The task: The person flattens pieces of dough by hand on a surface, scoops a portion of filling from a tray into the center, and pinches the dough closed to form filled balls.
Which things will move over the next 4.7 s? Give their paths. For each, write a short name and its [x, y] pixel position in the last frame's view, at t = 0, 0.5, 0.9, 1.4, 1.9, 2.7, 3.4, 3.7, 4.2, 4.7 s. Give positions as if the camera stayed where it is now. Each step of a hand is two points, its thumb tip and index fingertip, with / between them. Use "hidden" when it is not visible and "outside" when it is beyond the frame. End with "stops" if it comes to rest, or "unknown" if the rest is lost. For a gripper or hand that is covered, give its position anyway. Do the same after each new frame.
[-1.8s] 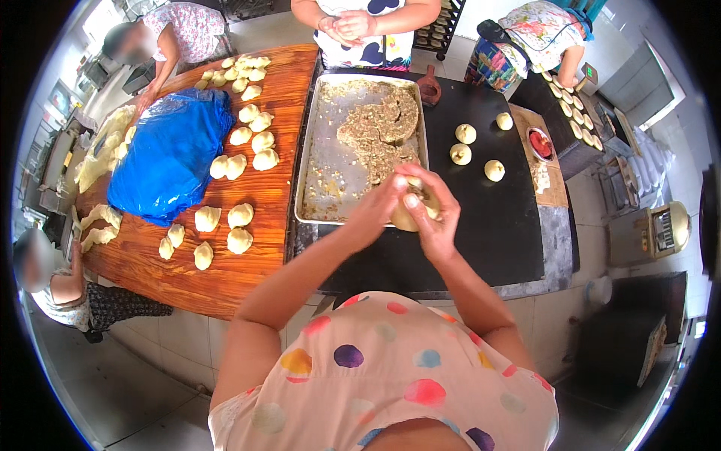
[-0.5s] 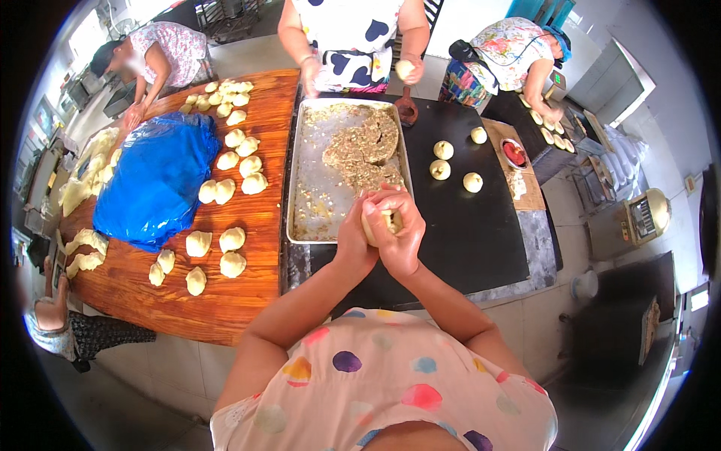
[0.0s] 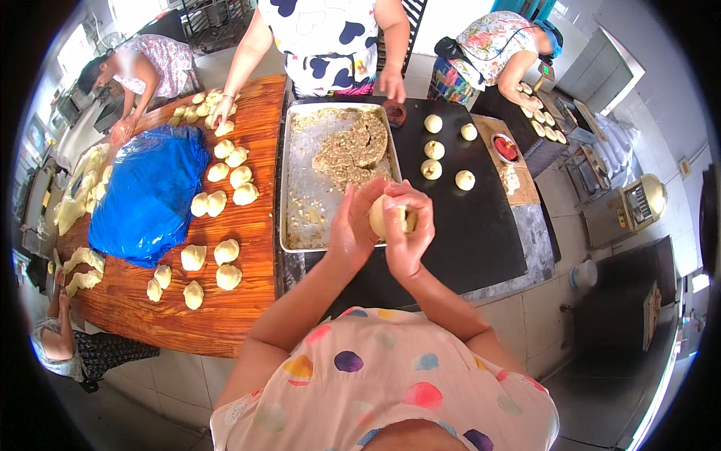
filled dough ball: [390, 216] [389, 217] [391, 230] [375, 232] [416, 208] [459, 183] [445, 192] stops
pale dough piece: [226, 251] [226, 251] [226, 251] [226, 251] [226, 251] [226, 251] [226, 251] [228, 257] [277, 251] [426, 277]
pale dough lump: [194, 257] [194, 257] [194, 257] [194, 257] [194, 257] [194, 257] [194, 257] [202, 259] [220, 250] [363, 275]
left hand: [358, 186]/[391, 184] [361, 183]/[396, 184] [382, 191]/[408, 192] [366, 198]/[393, 202] [362, 234]/[380, 234] [362, 256]/[368, 259] [188, 261]/[180, 263] [206, 253]/[204, 264] [213, 257]/[223, 246] [348, 278]/[349, 263]
right hand: [374, 209]/[385, 205] [386, 204]/[397, 188] [372, 232]/[378, 203] [373, 231]/[380, 192] [380, 249]/[377, 241] [467, 181]/[466, 176] [243, 250]/[246, 238] [230, 260]/[240, 250] [292, 247]/[292, 242] [440, 258]/[444, 257]

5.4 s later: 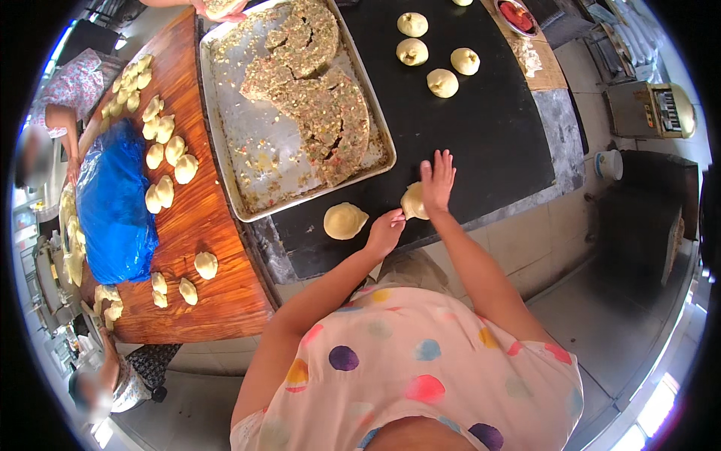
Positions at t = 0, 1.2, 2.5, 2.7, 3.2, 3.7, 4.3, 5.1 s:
pale dough piece: [415, 201] [412, 198] [431, 190] [432, 192] [420, 188] [339, 228] [264, 242] [243, 237]
left hand: [403, 224]/[402, 211] [412, 229]/[421, 222] [430, 211]/[421, 170] [435, 206]/[425, 163] [419, 233]/[410, 195] [335, 209]/[356, 203] [260, 233]/[274, 222] [245, 229]/[258, 215]
right hand: [423, 164]/[440, 150] [420, 164]/[444, 154] [442, 170]/[461, 152] [431, 160]/[444, 140] [429, 183]/[435, 175] [359, 232]/[359, 218] [354, 144]/[357, 141] [320, 188]/[326, 176]

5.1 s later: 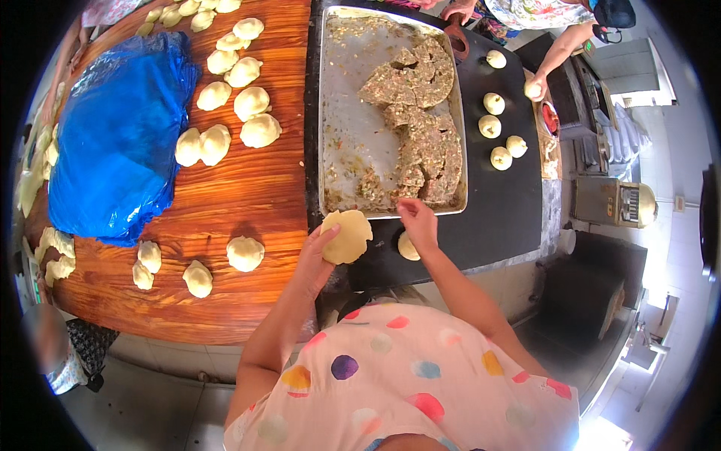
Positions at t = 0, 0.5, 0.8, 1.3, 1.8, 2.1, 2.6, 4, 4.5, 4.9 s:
pale dough piece: [345, 236] [342, 239] [339, 239] [350, 238] [355, 239] [368, 223] [423, 193] [432, 189] [428, 186] [434, 182]
left hand: [335, 226]/[341, 216] [332, 230]/[339, 221] [328, 228]/[335, 219] [341, 227]/[348, 217] [349, 230]/[353, 220] [362, 212]/[367, 206] [422, 181]/[424, 174] [415, 154]/[431, 165] [413, 150]/[421, 162] [431, 166]/[434, 164]
right hand: [399, 208]/[402, 199] [387, 201]/[393, 192] [420, 200]/[421, 197] [410, 197]/[430, 192] [399, 195]/[422, 180] [407, 195]/[422, 179] [430, 210]/[442, 174] [469, 167]/[436, 159] [451, 161]/[433, 162] [442, 165]/[440, 161]

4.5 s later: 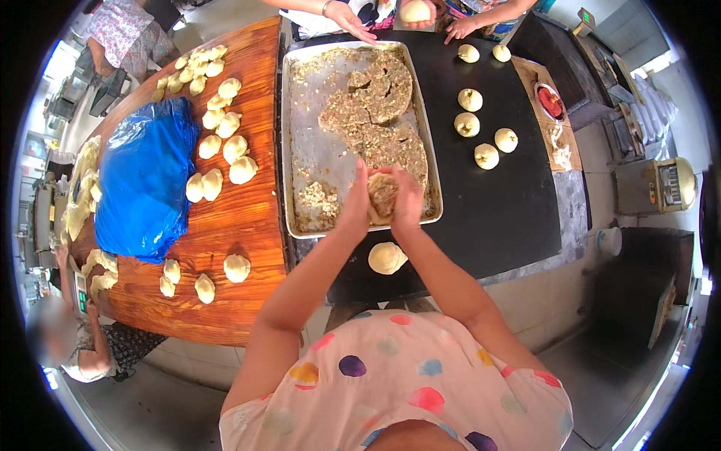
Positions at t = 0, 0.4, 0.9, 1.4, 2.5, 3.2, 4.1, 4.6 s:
pale dough piece: [382, 197] [379, 192] hidden hidden hidden [422, 212] [420, 219] [434, 209]
portion of brown filling: [383, 195] hidden hidden hidden hidden [422, 206] [422, 214] hidden
left hand: [355, 166]/[378, 175] [371, 177]/[379, 174] [350, 175]/[373, 185] [357, 158]/[374, 177] [393, 174]/[411, 187] [405, 186]/[424, 183] [394, 182]/[422, 188] [426, 199]/[428, 190]
right hand: [398, 168]/[383, 173] [383, 174]/[382, 170] [369, 179]/[363, 187] [375, 172]/[368, 180] [415, 190]/[410, 183] [447, 190]/[430, 175] [457, 192]/[429, 178] [454, 198]/[431, 189]

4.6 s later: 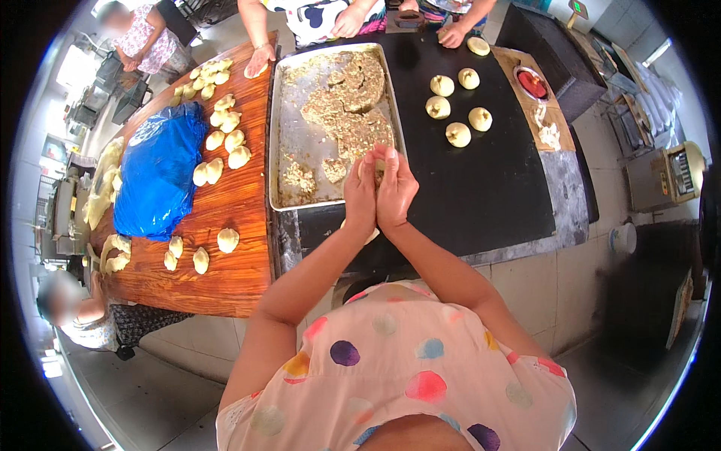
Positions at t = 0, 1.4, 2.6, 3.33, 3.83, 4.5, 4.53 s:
pale dough piece: [380, 169] [376, 213] [381, 172] [396, 204] [386, 215] [405, 239] [405, 238]
left hand: [370, 159]/[378, 156] [369, 187]/[386, 186] [357, 144]/[390, 141] [380, 156]/[414, 159] [380, 181]/[395, 182] [386, 222]/[400, 228] [379, 232]/[385, 233]
right hand: [391, 153]/[375, 151] [372, 211]/[373, 182] [356, 172]/[368, 159] [367, 198]/[379, 188] [387, 203]/[387, 194] [408, 214]/[400, 221] [411, 213]/[403, 221]

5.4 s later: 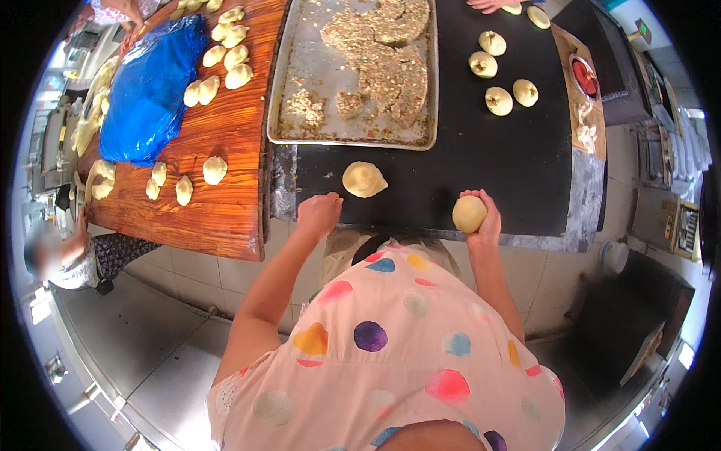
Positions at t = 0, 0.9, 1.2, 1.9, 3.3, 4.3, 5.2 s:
pale dough piece: [469, 213] [477, 134] [493, 91] [451, 77] stops
round dough piece: hidden hidden hidden [369, 186] [455, 197] [471, 194] [462, 197]
left hand: [339, 202]/[336, 191] [392, 150]/[400, 147] [360, 176]/[352, 156] [352, 202]/[355, 180] [386, 211]/[389, 209] [369, 204]/[374, 205] [389, 196]/[395, 200]
right hand: [482, 192]/[474, 193] [508, 120]/[490, 116] [501, 90]/[511, 83] [368, 203]/[377, 173] [471, 171]/[486, 167] [435, 159]/[457, 142] [470, 195]/[480, 191]

